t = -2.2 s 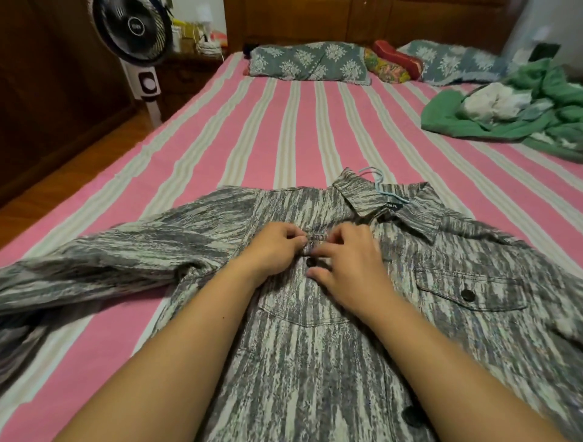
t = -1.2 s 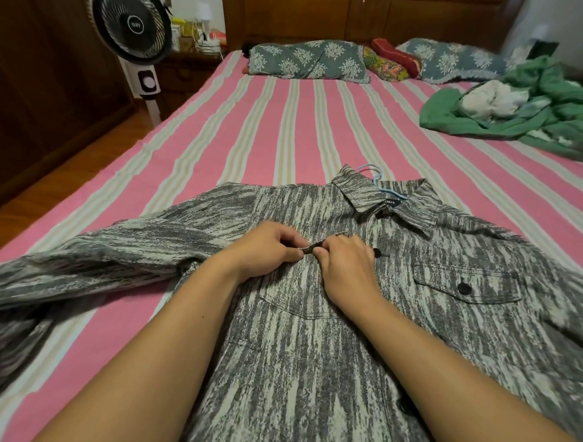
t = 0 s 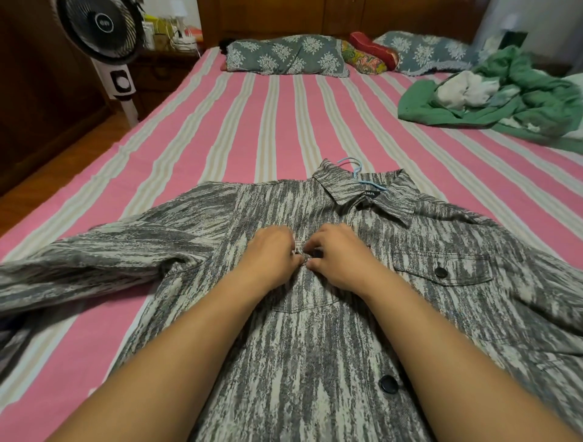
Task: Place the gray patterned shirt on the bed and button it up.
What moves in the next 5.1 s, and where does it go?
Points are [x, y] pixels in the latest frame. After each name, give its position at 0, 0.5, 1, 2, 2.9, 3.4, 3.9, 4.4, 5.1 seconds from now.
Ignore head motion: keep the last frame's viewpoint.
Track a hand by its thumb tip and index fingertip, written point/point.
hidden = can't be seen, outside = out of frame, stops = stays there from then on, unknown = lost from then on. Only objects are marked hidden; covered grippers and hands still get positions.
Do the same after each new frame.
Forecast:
gray patterned shirt: [351, 319] [350, 316] [352, 318] [350, 318] [349, 324] [376, 370] [380, 373] [442, 397] outside
left hand: [302, 255]/[292, 249] [308, 255]/[294, 250] [302, 246]/[294, 249] [289, 243]/[284, 249] [296, 253]/[300, 251] [344, 309]/[322, 295] outside/[527, 395] outside/[520, 404] [249, 187]/[319, 242]
right hand: [302, 263]/[304, 249] [318, 257]/[309, 243] [316, 257]/[308, 239] [298, 246]/[296, 245] [322, 265]/[309, 259] [355, 298]/[345, 293] outside outside [531, 336]/outside

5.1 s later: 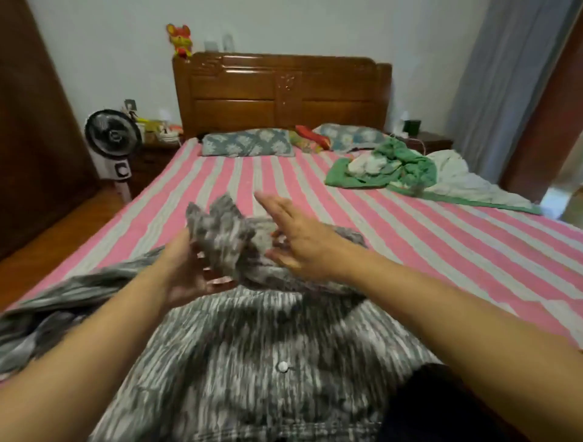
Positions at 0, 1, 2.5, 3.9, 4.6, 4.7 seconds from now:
gray patterned shirt: [278, 324] [277, 321] [269, 309] [268, 314] stops
left hand: [203, 220]/[232, 240] [218, 300]/[221, 297] [243, 301]/[247, 307] [250, 320]/[250, 316] [257, 323]/[252, 312] [252, 323]/[251, 313]
right hand: [269, 247]/[255, 193] [381, 292]/[364, 254] [261, 326]/[253, 310] [257, 320]/[252, 309] stops

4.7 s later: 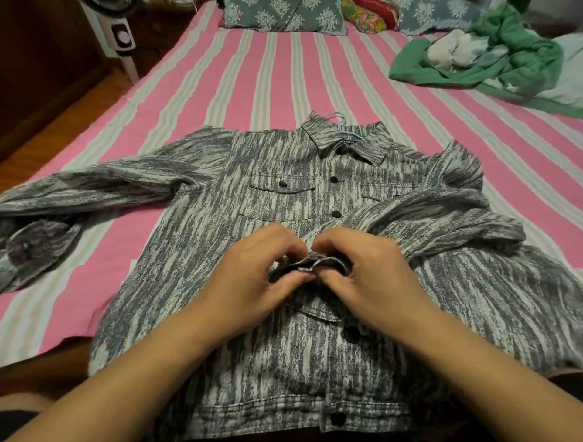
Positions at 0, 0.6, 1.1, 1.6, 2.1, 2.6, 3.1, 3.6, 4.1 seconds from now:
gray patterned shirt: [332, 264] [331, 268] [330, 267] [325, 267] [278, 291] [246, 239] [336, 256] [356, 284] [368, 221]
left hand: [308, 272]/[306, 258] [296, 278]/[295, 284] [289, 274]/[284, 286] [291, 272]/[287, 268] [193, 255]/[207, 242] outside [251, 236]/[269, 241] [307, 210]/[296, 191] [339, 136]/[309, 103]
right hand: [314, 266]/[309, 250] [315, 274]/[296, 256] [306, 275]/[302, 269] [304, 272]/[300, 267] [224, 243]/[253, 269] [113, 178]/[103, 165] [408, 213]/[390, 212] [290, 224]/[305, 142] outside

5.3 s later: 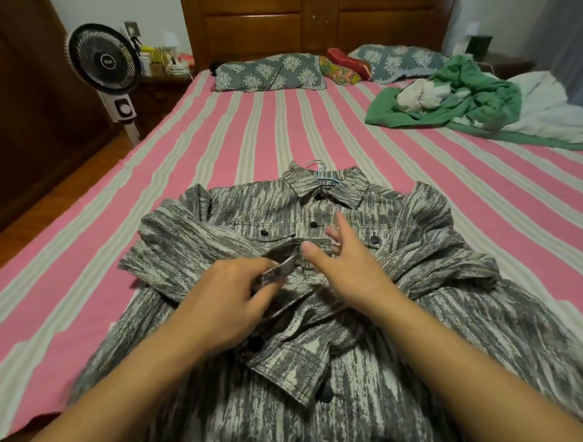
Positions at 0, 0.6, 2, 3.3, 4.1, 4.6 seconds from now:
gray patterned shirt: [319, 310] [306, 313] [299, 318] [300, 328] stops
left hand: [281, 277]/[277, 292] [284, 295]/[283, 296] [284, 294]/[285, 286] [284, 306]/[265, 290] [276, 295]/[263, 284] [277, 306]/[269, 291]
right hand: [302, 243]/[330, 206] [318, 291]/[303, 287] [285, 305]/[289, 291] [297, 292]/[290, 300] [279, 305]/[276, 293] [291, 303]/[278, 294]

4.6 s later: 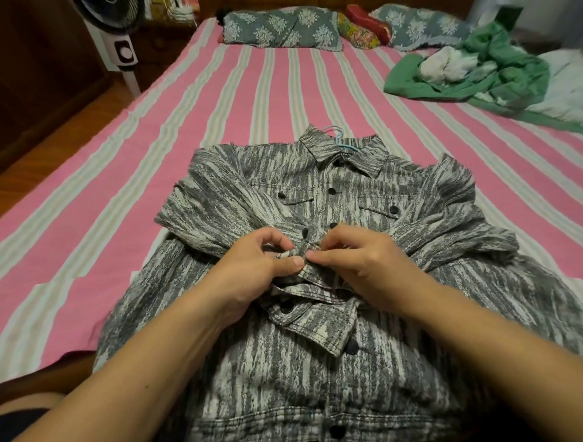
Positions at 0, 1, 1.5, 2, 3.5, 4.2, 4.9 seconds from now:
left hand: [305, 264]/[296, 250] [305, 267]/[289, 257] [311, 267]/[286, 260] [307, 250]/[287, 243] [314, 257]/[302, 241] [317, 259]/[306, 246] [310, 212]/[312, 222]
right hand: [319, 263]/[306, 254] [308, 275]/[316, 267] [319, 266]/[320, 269] [317, 257]/[322, 243] [327, 247]/[322, 238] [325, 260]/[323, 241] [343, 257]/[326, 220]

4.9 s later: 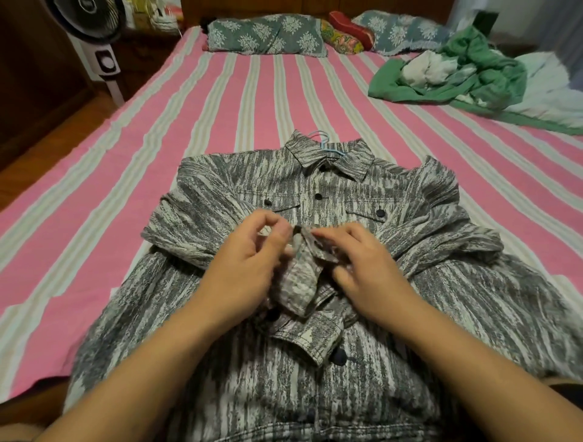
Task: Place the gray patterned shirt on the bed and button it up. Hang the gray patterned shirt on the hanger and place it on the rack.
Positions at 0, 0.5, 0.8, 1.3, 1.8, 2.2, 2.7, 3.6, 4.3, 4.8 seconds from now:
gray patterned shirt: [314, 292] [326, 285] [325, 282] [318, 262] [316, 236] [312, 65] hidden hidden hidden hidden
light blue hanger: [324, 149] [324, 149] [324, 149] [324, 149] [324, 149] [307, 76] outside hidden hidden hidden
left hand: [291, 222]/[294, 231] [171, 221]/[184, 172] [175, 270]/[202, 255] [264, 190]/[258, 180] [255, 199]/[254, 191] [243, 9]/outside unknown
right hand: [329, 264]/[311, 228] [443, 196]/[410, 174] [441, 285]/[422, 296] [370, 164]/[365, 160] [346, 142]/[373, 147] [377, 60]/[381, 45] unknown

